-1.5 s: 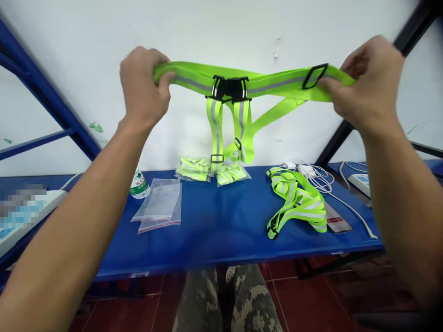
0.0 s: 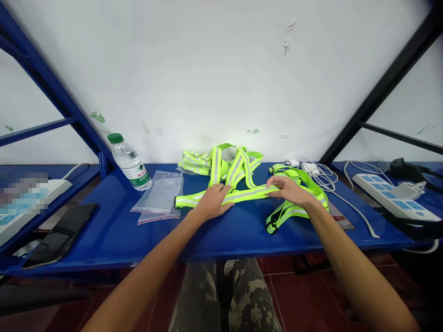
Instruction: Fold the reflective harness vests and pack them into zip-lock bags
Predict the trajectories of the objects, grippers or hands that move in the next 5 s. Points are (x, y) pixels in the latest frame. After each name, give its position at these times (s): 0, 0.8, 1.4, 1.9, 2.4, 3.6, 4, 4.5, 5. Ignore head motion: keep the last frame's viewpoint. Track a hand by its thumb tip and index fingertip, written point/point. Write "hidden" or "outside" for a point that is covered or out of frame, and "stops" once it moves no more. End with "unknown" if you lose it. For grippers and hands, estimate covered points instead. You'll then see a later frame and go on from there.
neon reflective harness vest: (228, 181) (223, 169) (215, 181) (214, 183) (224, 177) (237, 103) (221, 191) (225, 193) (250, 120)
left hand: (233, 204)/(232, 190) (236, 147)/(240, 150) (156, 169)/(166, 166) (161, 166)/(170, 164) (175, 177)/(176, 174) (138, 96)/(146, 89) (168, 187)/(159, 185) (196, 202)/(189, 185) (189, 68)/(185, 50)
right hand: (266, 196)/(268, 189) (248, 183)/(265, 158) (262, 186)/(254, 173) (239, 202)/(239, 198) (272, 184)/(269, 167) (340, 81)/(343, 85) (272, 192)/(276, 189) (265, 195)/(269, 186) (302, 78)/(320, 59)

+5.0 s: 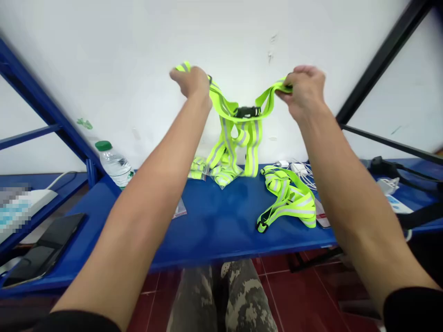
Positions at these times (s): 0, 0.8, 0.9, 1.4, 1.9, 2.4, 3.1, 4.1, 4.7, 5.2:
neon reflective harness vest: (239, 125) (232, 187) (229, 187) (228, 188) (230, 192) (226, 196) (226, 195) (228, 201) (229, 198) (220, 186)
left hand: (178, 75)/(174, 59) (234, 203)/(232, 181) (247, 214)/(246, 189) (242, 211)/(236, 190) (224, 199)/(232, 184) (232, 207)/(240, 195) (225, 208)/(235, 195) (240, 232)/(233, 211) (243, 228)/(233, 204) (237, 205)/(225, 191)
right hand: (285, 86)/(300, 69) (268, 189)/(268, 180) (268, 190)/(268, 181) (256, 201)/(255, 193) (244, 182)/(245, 188) (225, 179)/(236, 171) unknown

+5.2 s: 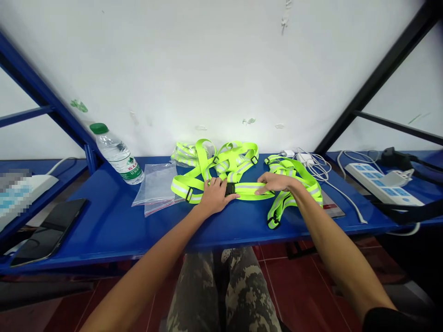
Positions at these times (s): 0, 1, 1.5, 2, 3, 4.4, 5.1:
left hand: (238, 195)/(227, 180) (228, 191)/(228, 180) (226, 195)/(225, 193) (222, 197)/(224, 193) (198, 191)/(190, 177) (232, 198)/(229, 180) (230, 197)/(226, 184)
right hand: (254, 197)/(263, 193) (233, 186)/(228, 183) (232, 197)/(229, 193) (230, 200)/(225, 192) (229, 201)/(224, 194) (240, 193)/(233, 193) (238, 198)/(230, 187)

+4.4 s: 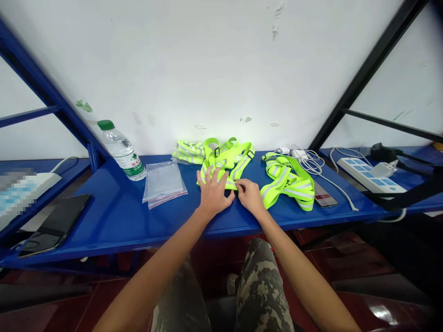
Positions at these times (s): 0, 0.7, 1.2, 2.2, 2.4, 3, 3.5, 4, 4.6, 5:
neon reflective harness vest: (227, 167) (227, 166) (228, 166) (232, 171) (233, 172) (232, 173) (233, 172) (232, 172) (234, 173) (238, 180)
left hand: (232, 190)/(228, 173) (230, 189)/(225, 178) (231, 191)/(225, 177) (224, 176)/(220, 174) (228, 178)/(227, 179) (228, 181)/(224, 177) (223, 177)/(222, 181) (227, 175)/(226, 180) (224, 173)/(220, 169) (229, 174)/(228, 170)
right hand: (239, 186)/(232, 186) (237, 190)/(229, 180) (233, 194)/(230, 181) (234, 181)/(235, 184) (238, 181)/(238, 177) (232, 187)/(235, 190) (232, 195)/(234, 191) (233, 184)/(238, 191) (237, 177)/(243, 171) (245, 171)/(251, 169)

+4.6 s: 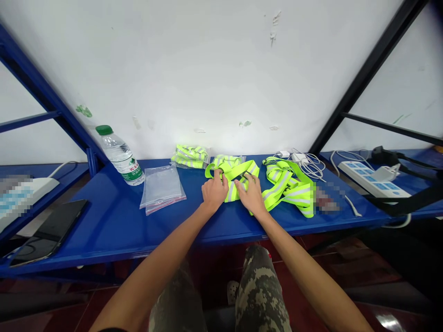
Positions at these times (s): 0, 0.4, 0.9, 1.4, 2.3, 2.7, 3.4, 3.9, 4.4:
neon reflective harness vest: (233, 178) (238, 185) (234, 184) (233, 180) (236, 180) (234, 178) (230, 183) (229, 184) (228, 187)
left hand: (223, 178)/(220, 174) (228, 179)/(227, 175) (226, 179)/(224, 176) (217, 176)/(215, 175) (224, 180)/(222, 177) (230, 186)/(225, 183) (221, 165)/(220, 174) (221, 170)/(220, 168) (224, 171)/(222, 172)
right hand: (237, 182)/(243, 175) (245, 175)/(251, 173) (237, 169)/(240, 171) (248, 188)/(243, 190) (235, 197)/(236, 185) (236, 190)/(237, 185) (238, 176)/(237, 184) (235, 180)/(237, 181) (235, 193)/(230, 187)

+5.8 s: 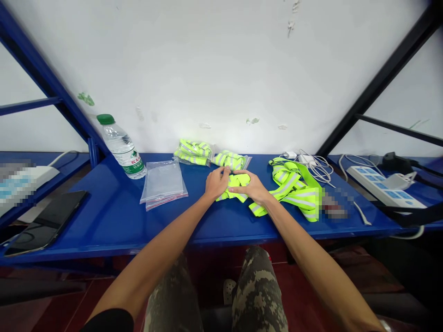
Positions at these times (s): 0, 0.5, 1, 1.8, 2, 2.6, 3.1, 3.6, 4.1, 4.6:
neon reflective harness vest: (235, 186) (234, 183) (231, 176) (230, 177) (227, 178) (223, 180) (219, 182) (215, 187) (215, 183) (227, 178)
stack of clear zip-lock bags: (163, 184) (163, 184) (163, 184) (163, 184) (163, 184) (163, 184) (163, 184) (163, 184) (171, 184) (187, 183)
left hand: (228, 168)/(231, 174) (238, 196)/(232, 166) (228, 185)/(231, 168) (233, 191)/(226, 165) (232, 197)/(227, 166) (219, 169)/(219, 159) (212, 175)/(211, 157) (206, 165)/(208, 162) (201, 187)/(196, 169) (203, 191)/(206, 179)
right hand: (231, 192)/(233, 175) (227, 177)/(232, 170) (228, 186)/(229, 170) (224, 186)/(234, 163) (222, 186)/(232, 165) (216, 188)/(224, 171) (212, 194)/(215, 174) (210, 199)/(210, 179) (213, 192)/(215, 172) (231, 186)/(229, 169)

